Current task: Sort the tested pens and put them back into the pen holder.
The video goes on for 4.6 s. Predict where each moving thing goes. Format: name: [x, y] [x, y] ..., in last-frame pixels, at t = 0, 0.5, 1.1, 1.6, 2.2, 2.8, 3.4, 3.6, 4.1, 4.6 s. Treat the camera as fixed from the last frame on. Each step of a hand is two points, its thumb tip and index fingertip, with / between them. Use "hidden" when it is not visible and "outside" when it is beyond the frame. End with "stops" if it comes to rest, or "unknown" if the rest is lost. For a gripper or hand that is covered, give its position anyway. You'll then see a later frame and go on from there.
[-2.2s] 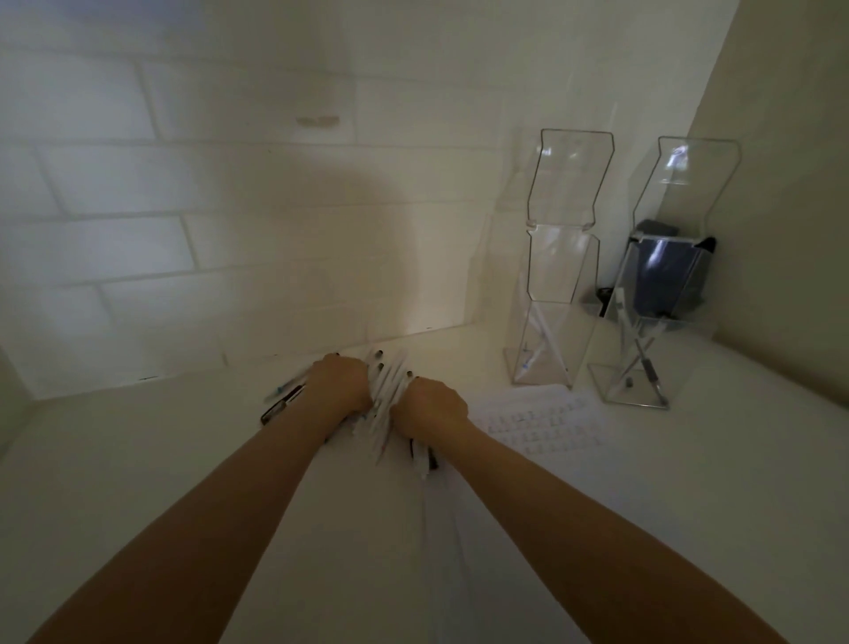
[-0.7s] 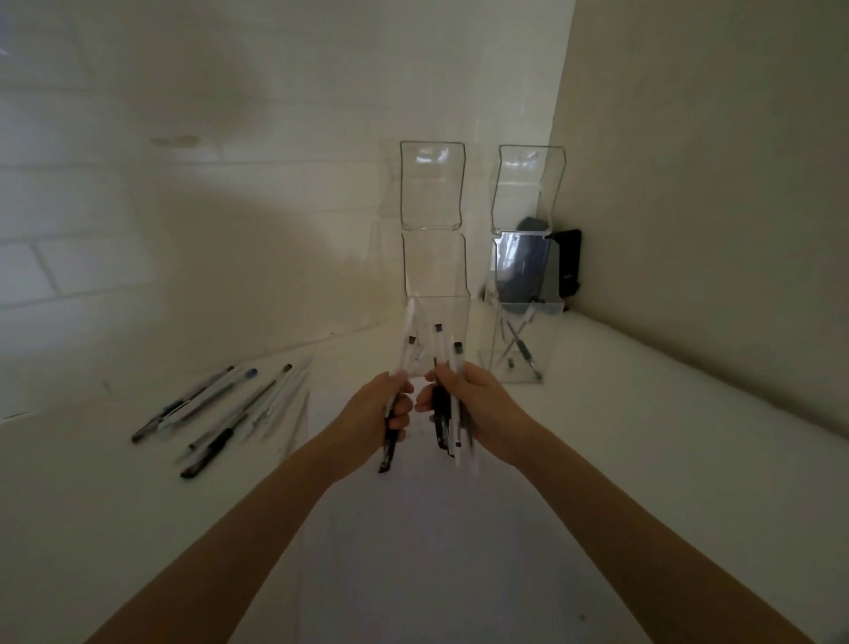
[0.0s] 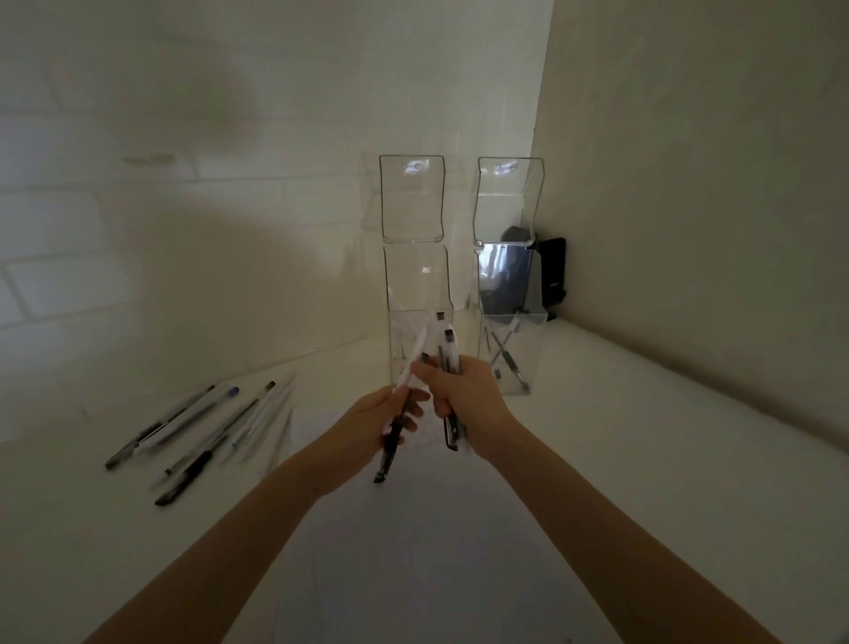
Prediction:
white pen: [411, 361] [396, 228] hidden hidden hidden hidden hidden hidden hidden hidden
clear pen with black grip and cap: [401, 418] [530, 245] hidden hidden hidden hidden hidden hidden hidden hidden
bunch of black and white pens: [448, 382] [585, 229] [495, 346] [427, 427] [407, 308] [516, 338] hidden hidden hidden hidden
white pen: hidden hidden hidden hidden [510, 354] [556, 356] [418, 317] [395, 266] hidden hidden
slim clear pen with black end: hidden hidden hidden hidden [537, 374] [608, 378] [525, 354] [541, 303] hidden hidden
left hand: [408, 382]/[431, 401] [419, 255]/[413, 259] [443, 334]/[441, 344] [410, 355]/[409, 375] [366, 269]/[375, 282] [521, 286]/[504, 274] [425, 315]/[434, 327] [400, 261]/[405, 270] [409, 285]/[399, 290] [218, 375]/[216, 380]
right hand: [416, 364]/[424, 374] [567, 212]/[559, 225] [481, 311]/[474, 325] [400, 389]/[383, 404] [527, 328]/[508, 336] [579, 333]/[564, 339] [527, 313]/[510, 332] [563, 259]/[555, 275] [522, 261]/[534, 271] [345, 382]/[349, 390]

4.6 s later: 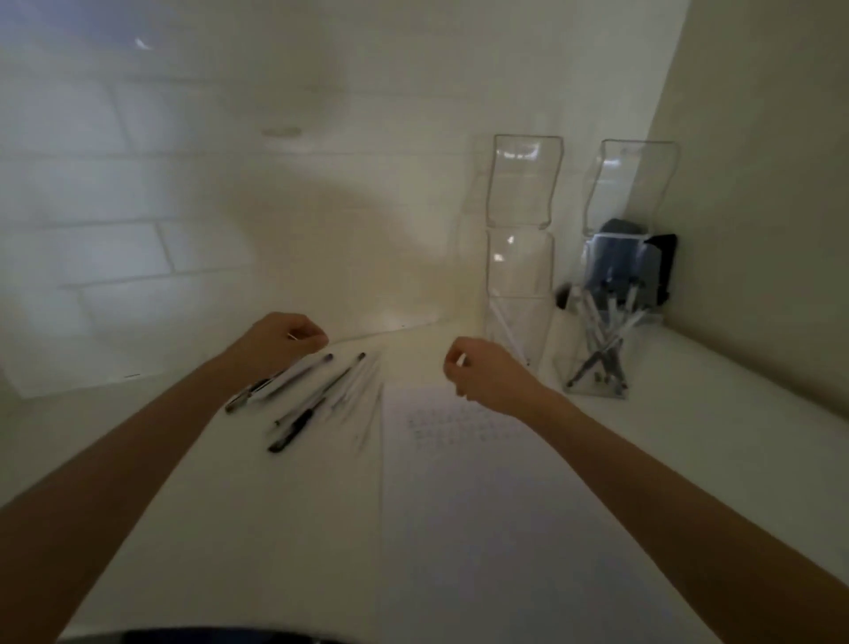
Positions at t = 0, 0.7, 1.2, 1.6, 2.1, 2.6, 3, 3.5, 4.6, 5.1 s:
bunch of white pens: [361, 394] [359, 396] [387, 370] [492, 345] [552, 186] [516, 330] hidden hidden hidden hidden
white pen: hidden hidden hidden [358, 346] [415, 326] [446, 312] [517, 314] hidden hidden hidden
slim clear pen with black end: hidden hidden hidden [378, 311] [422, 291] [463, 272] [577, 296] [645, 279] hidden hidden
clear pen with black grip and cap: [304, 417] [304, 417] [304, 417] [304, 417] [304, 417] [304, 417] [304, 417] hidden [310, 417] [356, 390]
bunch of mostly white pens: hidden hidden hidden [277, 382] [277, 382] [277, 382] [277, 382] hidden [282, 379] [297, 377]
left hand: [326, 340]/[325, 344] [325, 393]/[314, 385] [321, 370]/[316, 362] [371, 333]/[378, 336] [424, 314]/[432, 312] [462, 302]/[469, 300] [531, 308]/[540, 317] [534, 243]/[516, 245] [299, 390]/[268, 367] [308, 369]/[300, 379]
right hand: [445, 361]/[446, 370] [340, 388]/[372, 375] [374, 361]/[379, 360] [468, 336]/[466, 344] [538, 191]/[541, 195] [514, 236]/[506, 252] [588, 262]/[575, 282] [661, 232]/[664, 254] [311, 381]/[340, 386] [348, 360]/[348, 374]

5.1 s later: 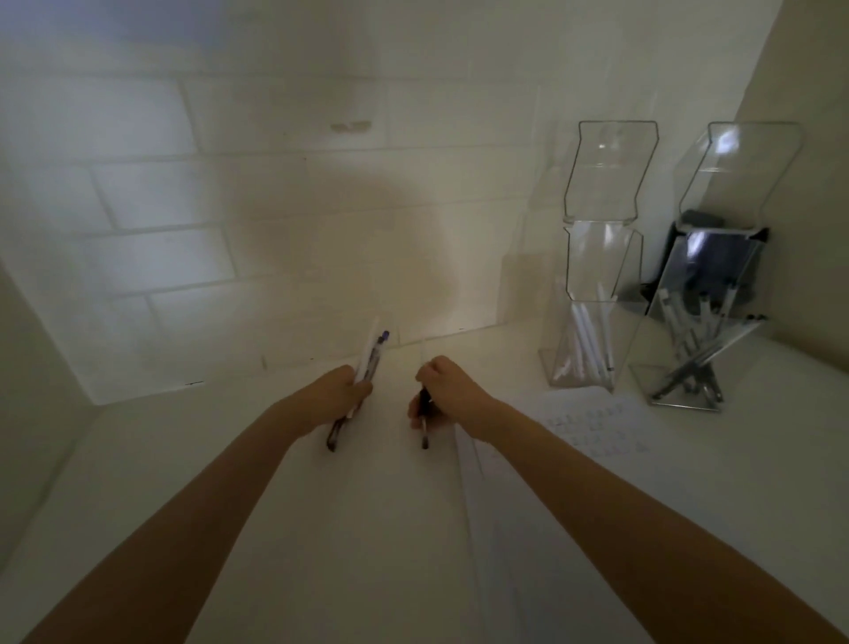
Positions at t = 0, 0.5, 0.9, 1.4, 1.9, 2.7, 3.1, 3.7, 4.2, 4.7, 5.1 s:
clear lidded holder with white pens: [590, 307] [590, 307] [590, 307] [590, 307] [590, 307] [590, 307] [590, 307] [590, 307] [537, 306] [541, 305] [545, 309]
clear pen with black grip and cap: [426, 402] [597, 368] [792, 250] hidden hidden hidden hidden hidden hidden hidden hidden
bunch of mostly white pens: [359, 386] [527, 353] [614, 332] [624, 344] [588, 321] [613, 310] [672, 219] [594, 339] hidden hidden hidden
pair of blue and black pens: hidden [528, 352] [607, 336] [617, 351] [662, 334] [711, 314] [711, 314] [711, 314] [711, 314] hidden hidden
left hand: [373, 379]/[363, 389] [547, 347]/[550, 371] [631, 329]/[638, 356] [643, 346]/[654, 365] [609, 327]/[622, 325] [626, 316]/[640, 325] [547, 288]/[545, 297] [576, 316]/[554, 279] [539, 320]/[513, 275] [547, 337]/[504, 287] [545, 338]/[502, 286]
right hand: [417, 371]/[418, 386] [599, 332]/[591, 337] [805, 231]/[788, 245] [635, 312]/[639, 334] [700, 303]/[684, 317] [631, 271]/[619, 289] [679, 196]/[667, 213] [645, 302]/[654, 272] [594, 304]/[576, 294] [641, 157]/[594, 174] [567, 296]/[578, 262]

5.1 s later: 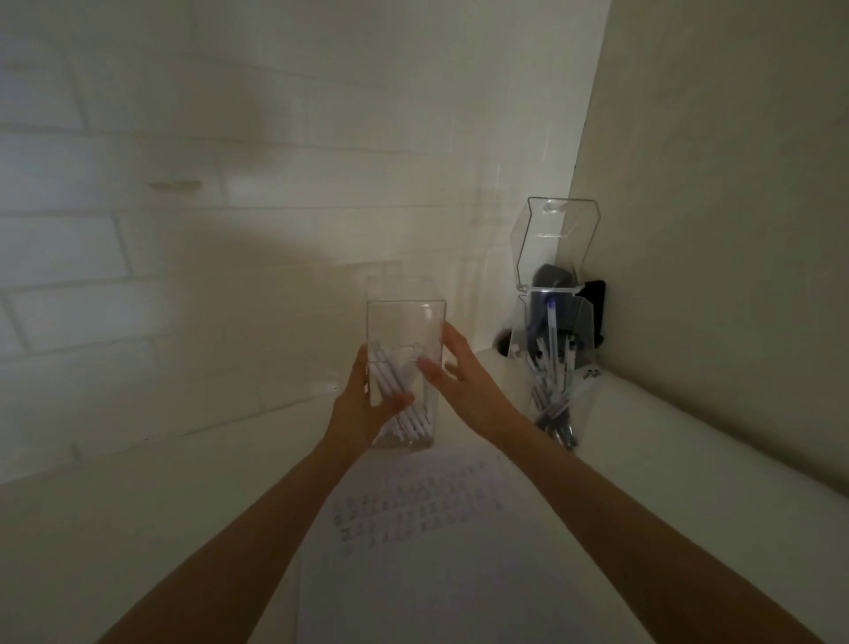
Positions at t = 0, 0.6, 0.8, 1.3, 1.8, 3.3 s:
clear lidded holder with white pens: [403, 368] [354, 346] stops
clear lidded holder with dark pens: [553, 368] [553, 368] [553, 368] [553, 368] [551, 374] [417, 332]
left hand: [408, 397]/[367, 344] [345, 399]/[315, 367] [344, 398]/[313, 364] [485, 394]/[453, 361] [572, 407]/[506, 342] [358, 377]/[312, 344]
right hand: [414, 357]/[431, 320] [373, 358]/[378, 328] [369, 359]/[378, 336] [554, 391]/[544, 389] [637, 202]/[604, 225] [416, 341]/[431, 313]

